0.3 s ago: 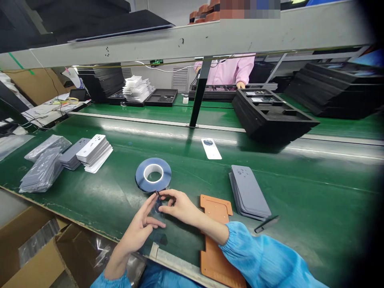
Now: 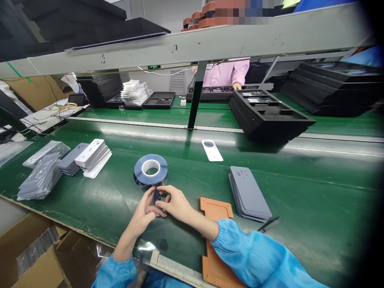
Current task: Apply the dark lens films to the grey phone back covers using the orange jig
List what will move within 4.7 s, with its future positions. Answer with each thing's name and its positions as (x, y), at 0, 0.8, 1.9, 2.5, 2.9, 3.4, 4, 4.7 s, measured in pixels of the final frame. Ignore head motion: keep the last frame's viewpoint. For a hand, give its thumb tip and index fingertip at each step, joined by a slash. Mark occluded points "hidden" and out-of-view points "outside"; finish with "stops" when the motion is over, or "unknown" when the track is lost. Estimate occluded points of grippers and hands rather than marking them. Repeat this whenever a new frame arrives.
dark round lens film: (157, 197) (151, 203) (147, 212) (172, 223) (219, 219) stops
clear film carrier strip: (154, 204) (145, 194) (144, 199) (124, 203) stops
left hand: (156, 216)/(155, 187) (150, 225)/(150, 193) (149, 226)/(149, 205) (125, 227)/(122, 208) (186, 223)/(186, 219) (206, 216)/(205, 217) stops
right hand: (159, 204)/(156, 189) (151, 208)/(147, 196) (149, 214)/(146, 207) (177, 226)/(174, 227) (227, 224)/(225, 225) (226, 224)/(224, 223) (226, 227)/(223, 225) (232, 229)/(226, 224)

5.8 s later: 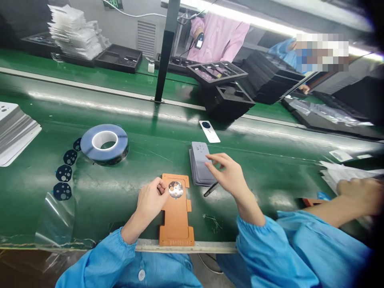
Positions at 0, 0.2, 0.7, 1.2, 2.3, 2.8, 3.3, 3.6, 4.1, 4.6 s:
grey phone back cover: (202, 160) (202, 160) (205, 162) (207, 189) (177, 208) (172, 207) (176, 207) (166, 216) (156, 212) (176, 226)
left hand: (165, 191)/(164, 191) (165, 190)/(165, 192) (164, 191)/(164, 193) (163, 189)/(163, 191) (173, 221)/(166, 190) (169, 221)/(166, 197) (170, 217)/(164, 189) (151, 202)/(156, 191) (154, 204)/(154, 192) (178, 244)/(182, 218)
right hand: (207, 164)/(204, 157) (201, 159)/(199, 142) (203, 157)/(203, 138) (216, 166)/(209, 151) (184, 192)/(178, 180) (166, 207)/(168, 185) (181, 215)/(181, 198) (182, 234)/(177, 207) (178, 218)/(171, 207) (180, 217)/(177, 198)

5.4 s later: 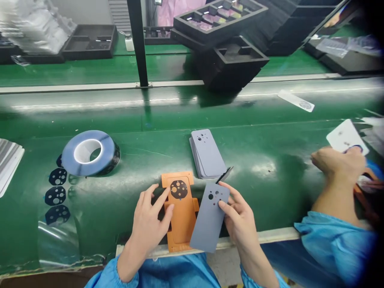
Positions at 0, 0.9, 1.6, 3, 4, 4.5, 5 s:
grey phone back cover: (209, 217) (183, 225) (165, 214) (136, 178) (201, 109) stops
dark round lens film: (179, 189) hidden hidden (146, 150) (167, 105) stops
dark round lens film: hidden hidden hidden hidden (100, 182) (95, 198) (98, 206)
clear film carrier strip: (58, 218) (58, 218) (58, 218) (58, 218) (92, 189) (76, 199) (70, 195)
left hand: (166, 204)/(169, 190) (178, 222)/(165, 193) (168, 219)/(167, 200) (117, 223)/(118, 199) (102, 192)/(94, 167) (98, 208)/(103, 187) (82, 213)/(83, 193)
right hand: (218, 199)/(219, 183) (186, 200)/(182, 181) (163, 211)/(167, 184) (154, 182)/(157, 168) (144, 184)/(145, 173) (105, 195)/(94, 184) (107, 201)/(107, 204)

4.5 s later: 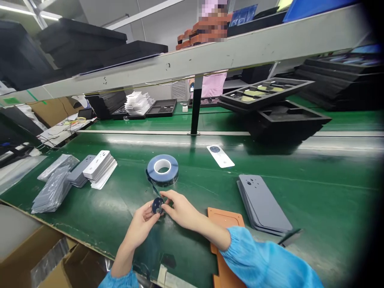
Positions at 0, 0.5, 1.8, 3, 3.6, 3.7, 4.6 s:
dark round lens film: (158, 206) (163, 210) (229, 229) stops
clear film carrier strip: (156, 197) (134, 193) stops
left hand: (162, 212)/(162, 200) (149, 213)/(147, 200) (217, 226)/(211, 225) (217, 226)/(212, 225) (211, 228)/(210, 228) stops
right hand: (165, 206)/(158, 195) (169, 209)/(168, 212) (238, 232)/(242, 235) (242, 233)/(245, 238) (264, 197)/(260, 176) (262, 198)/(256, 172) (270, 185)/(269, 175)

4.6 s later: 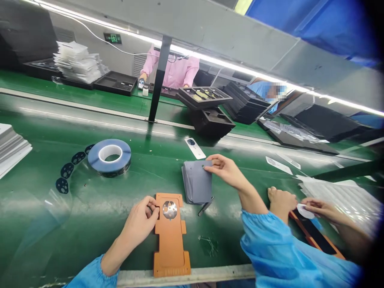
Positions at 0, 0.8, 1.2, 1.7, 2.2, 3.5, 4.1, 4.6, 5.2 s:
grey phone back cover: (201, 182) (171, 236) (169, 234) (167, 232) (172, 235) (170, 144) (175, 147) stops
dark round lens film: (170, 210) (170, 210) hidden hidden hidden (171, 140) (176, 140) stops
dark round lens film: hidden hidden hidden hidden hidden hidden (93, 200) (122, 214) (170, 207)
clear film carrier strip: (62, 190) (62, 190) (62, 190) (62, 190) (62, 190) (57, 204) (88, 196) (78, 198) (78, 198)
left hand: (157, 208)/(157, 208) (168, 236)/(157, 195) (166, 236)/(158, 195) (163, 233)/(157, 196) (155, 219)/(156, 207) (53, 208)/(39, 200) (94, 215)/(97, 195) (95, 219)/(91, 198) (160, 209)/(158, 210)
right hand: (204, 168)/(204, 161) (180, 213)/(174, 205) (175, 220)/(167, 201) (160, 233)/(161, 206) (180, 241)/(175, 223) (153, 155)/(154, 153) (96, 201)/(89, 189) (126, 204)/(126, 212) (176, 209)/(172, 212)

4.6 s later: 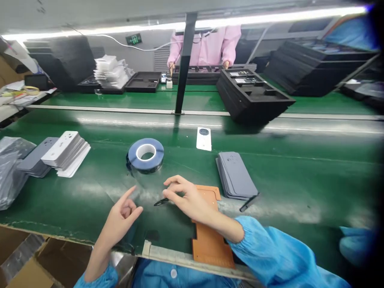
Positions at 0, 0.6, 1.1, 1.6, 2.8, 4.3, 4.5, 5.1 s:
grey phone back cover: hidden hidden hidden hidden hidden (245, 175) (243, 176) (212, 226)
dark round lens film: (161, 202) (207, 201) (208, 200) (209, 200) (208, 201) stops
left hand: (139, 203)/(134, 187) (197, 202)/(195, 202) (199, 201)/(195, 200) (198, 202)/(195, 201) (196, 202)/(194, 203) (192, 203)/(192, 205) (192, 204)/(190, 195) (208, 229)/(193, 187)
right hand: (164, 193)/(164, 201) (215, 204)/(210, 206) (217, 203)/(211, 204) (224, 203)/(217, 206) (224, 212)/(214, 209) (243, 157)/(247, 146) (247, 160)/(249, 151) (218, 204)/(211, 196)

